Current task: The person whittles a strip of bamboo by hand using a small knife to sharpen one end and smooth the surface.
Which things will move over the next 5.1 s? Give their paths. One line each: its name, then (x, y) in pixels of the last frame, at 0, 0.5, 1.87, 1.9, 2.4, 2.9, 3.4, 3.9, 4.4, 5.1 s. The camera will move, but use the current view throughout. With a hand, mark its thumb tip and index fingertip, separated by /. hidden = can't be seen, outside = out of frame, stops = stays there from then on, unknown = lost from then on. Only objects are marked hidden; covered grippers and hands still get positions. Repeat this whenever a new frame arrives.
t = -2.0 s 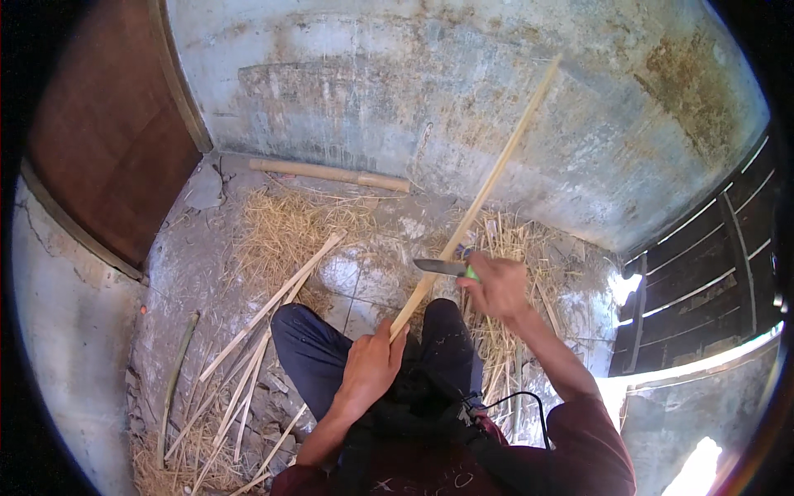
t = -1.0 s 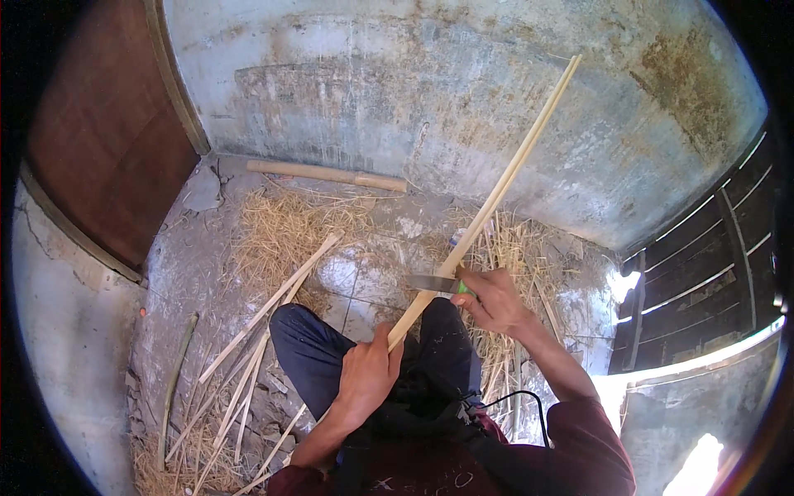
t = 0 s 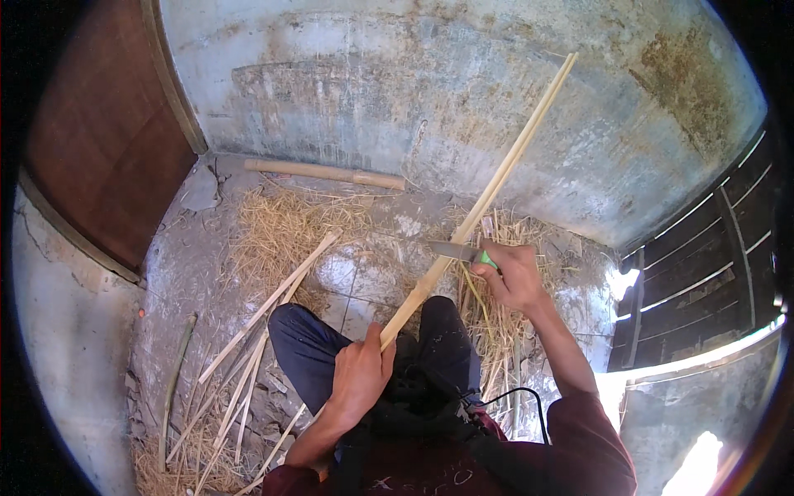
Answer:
long split bamboo strip: (457, 241) (452, 243) (467, 267) (467, 266) (430, 245) (443, 236) (437, 228) (436, 222) (442, 222) (442, 226)
small green-handled knife: (466, 253) (507, 201) (597, 115) (599, 115) (614, 146) (444, 278) (457, 270) (464, 270) (469, 272) (471, 270)
left hand: (389, 341)/(378, 337) (386, 342)/(372, 337) (383, 362)/(369, 358) (383, 363)/(369, 359) (372, 338)/(354, 340) (398, 327)/(376, 329) (386, 325)/(367, 330) (383, 323)/(364, 330) (385, 323)/(365, 331) (389, 327)/(369, 336)
right hand: (466, 271)/(475, 260) (501, 223)/(507, 225) (600, 129)/(597, 149) (602, 128)/(598, 148) (605, 161)/(596, 172) (453, 288)/(456, 275) (460, 285)/(461, 262) (476, 288)/(471, 271) (485, 287)/(480, 271) (490, 289)/(482, 274)

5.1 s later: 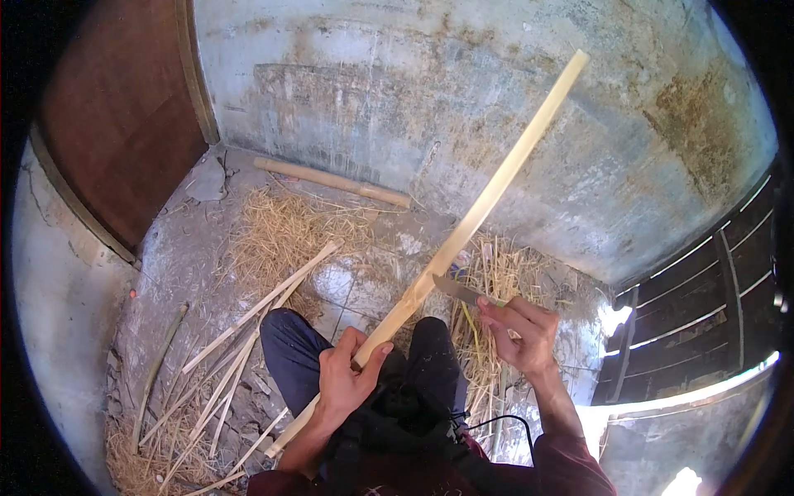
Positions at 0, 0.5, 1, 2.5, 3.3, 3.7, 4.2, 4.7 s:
long split bamboo strip: (449, 250) (446, 266) (448, 267) (441, 254) (451, 266) (471, 267) (478, 267) (476, 274)
small green-handled knife: (473, 296) (495, 274) (490, 283) (570, 215) (471, 306) (483, 295) (470, 297) (466, 308)
left hand: (387, 343)/(365, 350) (388, 346)/(371, 352) (384, 351)/(367, 358) (373, 348)/(356, 357) (393, 343)/(373, 350) (399, 347)/(382, 349) (403, 351)/(396, 345) (393, 347)/(389, 337)
right hand: (489, 316)/(483, 302) (504, 297)/(500, 284) (504, 300)/(498, 286) (571, 230)/(571, 220) (478, 323)/(487, 303) (482, 312)/(495, 289) (474, 312)/(485, 297) (471, 322)/(484, 305)

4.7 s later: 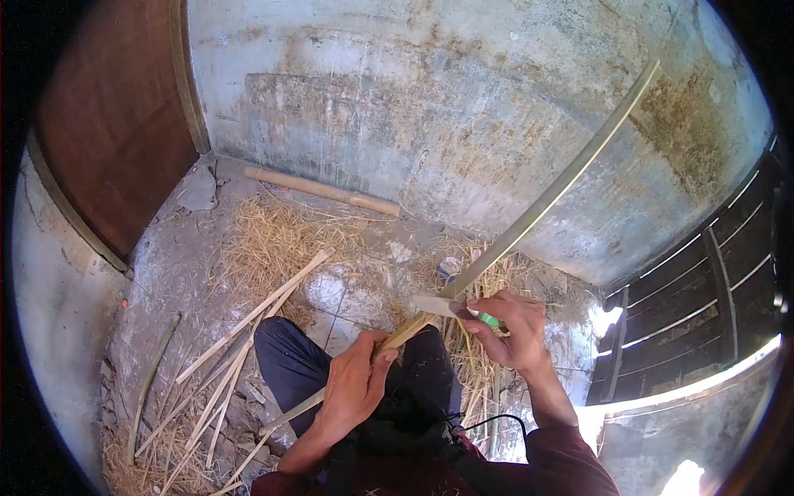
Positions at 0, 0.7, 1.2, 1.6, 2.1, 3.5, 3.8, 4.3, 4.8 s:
long split bamboo strip: (466, 278) (463, 281) (470, 281) (473, 283) (471, 280) (478, 285) (479, 284) (483, 293) (477, 280)
small green-handled knife: (458, 310) (483, 281) (465, 302) (462, 305) (452, 305) (456, 325) (459, 316) (457, 320) (486, 314)
left hand: (389, 350)/(384, 341) (400, 352)/(386, 338) (414, 357)/(393, 343) (417, 357)/(395, 345) (411, 354)/(394, 345) (412, 359)/(403, 355) (411, 360)/(399, 353) (418, 358)/(401, 349) (415, 348)/(396, 342)
right hand: (463, 323)/(475, 306) (503, 287)/(502, 289) (469, 309)/(474, 296) (448, 314)/(457, 299) (460, 303)/(467, 329) (448, 330)/(476, 313) (447, 325)/(462, 324) (464, 324)/(485, 356) (486, 325)/(486, 354)

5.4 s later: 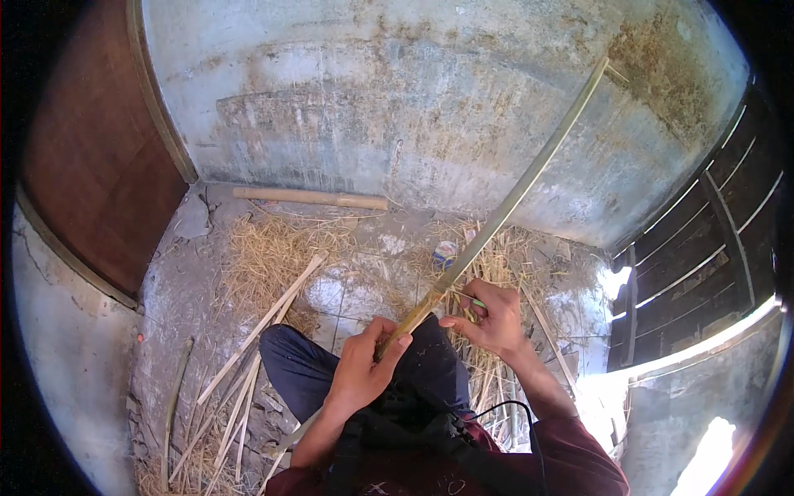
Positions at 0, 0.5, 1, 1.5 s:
small green-handled knife: (469, 299) (458, 308) (447, 304) (442, 305)
right hand: (439, 323)/(465, 303) (432, 318)/(449, 300) (430, 310)/(445, 314) (440, 315)/(456, 346)

